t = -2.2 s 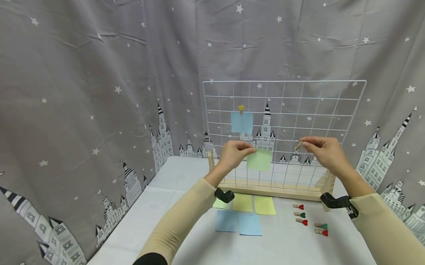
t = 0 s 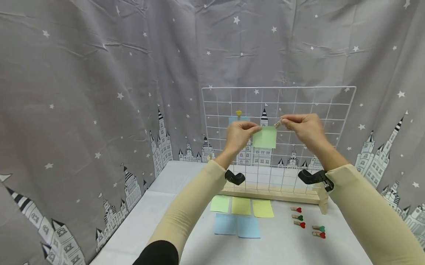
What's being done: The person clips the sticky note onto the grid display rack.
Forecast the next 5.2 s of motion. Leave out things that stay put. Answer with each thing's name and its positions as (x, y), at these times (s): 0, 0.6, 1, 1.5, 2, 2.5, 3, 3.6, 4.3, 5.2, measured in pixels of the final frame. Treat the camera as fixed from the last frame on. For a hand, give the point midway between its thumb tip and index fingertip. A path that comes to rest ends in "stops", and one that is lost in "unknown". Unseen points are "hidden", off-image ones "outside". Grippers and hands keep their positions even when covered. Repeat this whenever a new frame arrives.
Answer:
green sticky note: (265, 137) (267, 132) (268, 130) stops
wooden clip with white heart: (279, 124) (273, 118) (272, 116) stops
left hand: (252, 127) (255, 122) (255, 121) (255, 121) (255, 121) (256, 121) (255, 121) (252, 123) (250, 125) (244, 131)
right hand: (273, 120) (267, 114) (266, 113) (265, 112) (263, 113) (261, 114) (262, 113) (262, 112) (265, 114) (272, 121)

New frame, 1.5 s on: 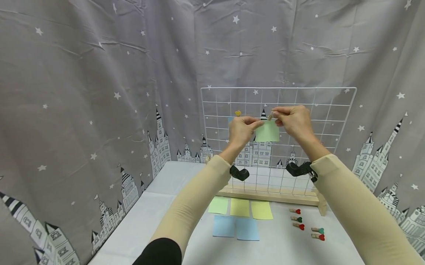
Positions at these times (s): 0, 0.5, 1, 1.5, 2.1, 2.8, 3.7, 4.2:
left hand: (255, 122) (255, 122) (255, 122) (255, 122) (252, 124) (250, 126) (244, 132) (240, 137)
right hand: (265, 113) (263, 114) (261, 115) (262, 114) (262, 113) (264, 115) (272, 122) (276, 125)

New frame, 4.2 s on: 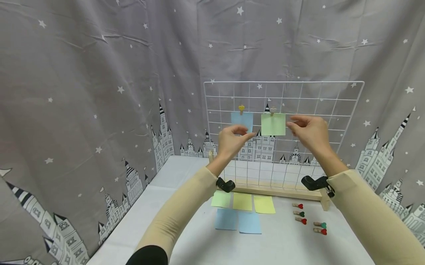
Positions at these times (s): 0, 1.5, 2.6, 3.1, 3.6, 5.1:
left hand: (243, 132) (232, 148) (228, 157) (224, 165) (222, 171) (214, 191)
right hand: (280, 121) (287, 139) (289, 150) (295, 159) (297, 167) (302, 180)

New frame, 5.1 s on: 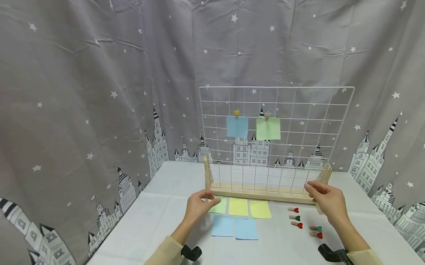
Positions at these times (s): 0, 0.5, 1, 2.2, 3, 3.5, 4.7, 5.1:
blue sticky note: (222, 226) (222, 226) (222, 226) (223, 226) (222, 224) (223, 218) (224, 214) (225, 214)
left hand: (210, 196) (209, 202) (210, 208) (211, 218) (210, 214) (208, 209) (210, 204) (211, 204)
right hand: (298, 183) (301, 188) (303, 194) (308, 205) (309, 209) (308, 211) (309, 219) (309, 221)

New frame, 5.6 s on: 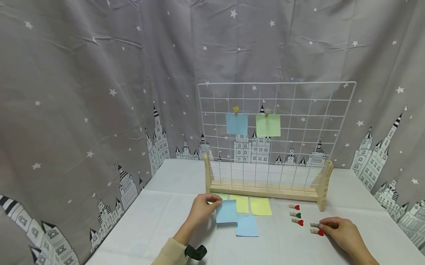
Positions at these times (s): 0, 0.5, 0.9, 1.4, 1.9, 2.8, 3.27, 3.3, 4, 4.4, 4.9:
blue sticky note: (226, 211) (229, 210) (230, 209) (232, 209) (236, 207) (244, 205) (249, 200) (249, 200) (252, 189) (257, 187) (261, 182)
wooden clip with teal heart: (317, 225) (318, 220) (320, 217) (321, 214) (321, 212) (321, 200) (319, 195) (318, 195) (317, 183) (317, 178) (315, 171)
left hand: (213, 201) (215, 200) (217, 198) (219, 198) (223, 196) (232, 193) (237, 188) (237, 187) (239, 178) (242, 176) (245, 170)
right hand: (310, 223) (311, 220) (313, 218) (315, 212) (314, 210) (314, 196) (310, 192) (310, 192) (309, 180) (309, 176) (309, 169)

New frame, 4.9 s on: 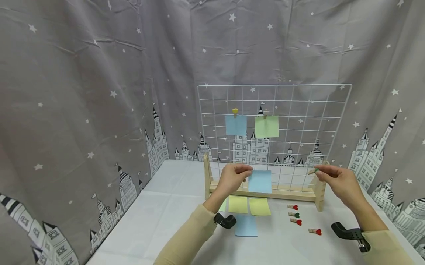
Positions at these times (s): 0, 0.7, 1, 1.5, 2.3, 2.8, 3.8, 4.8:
blue sticky note: (260, 182) (266, 176) (268, 175) (272, 170) (275, 163) (281, 160) (289, 149) (293, 139)
wooden clip with teal heart: (313, 172) (310, 162) (311, 160) (310, 154) (310, 147) (311, 145) (309, 133) (304, 125)
left hand: (244, 171) (251, 163) (255, 162) (256, 157) (259, 152) (264, 149) (271, 138) (276, 128)
right hand: (306, 169) (304, 160) (305, 158) (304, 153) (305, 146) (307, 144) (304, 132) (299, 123)

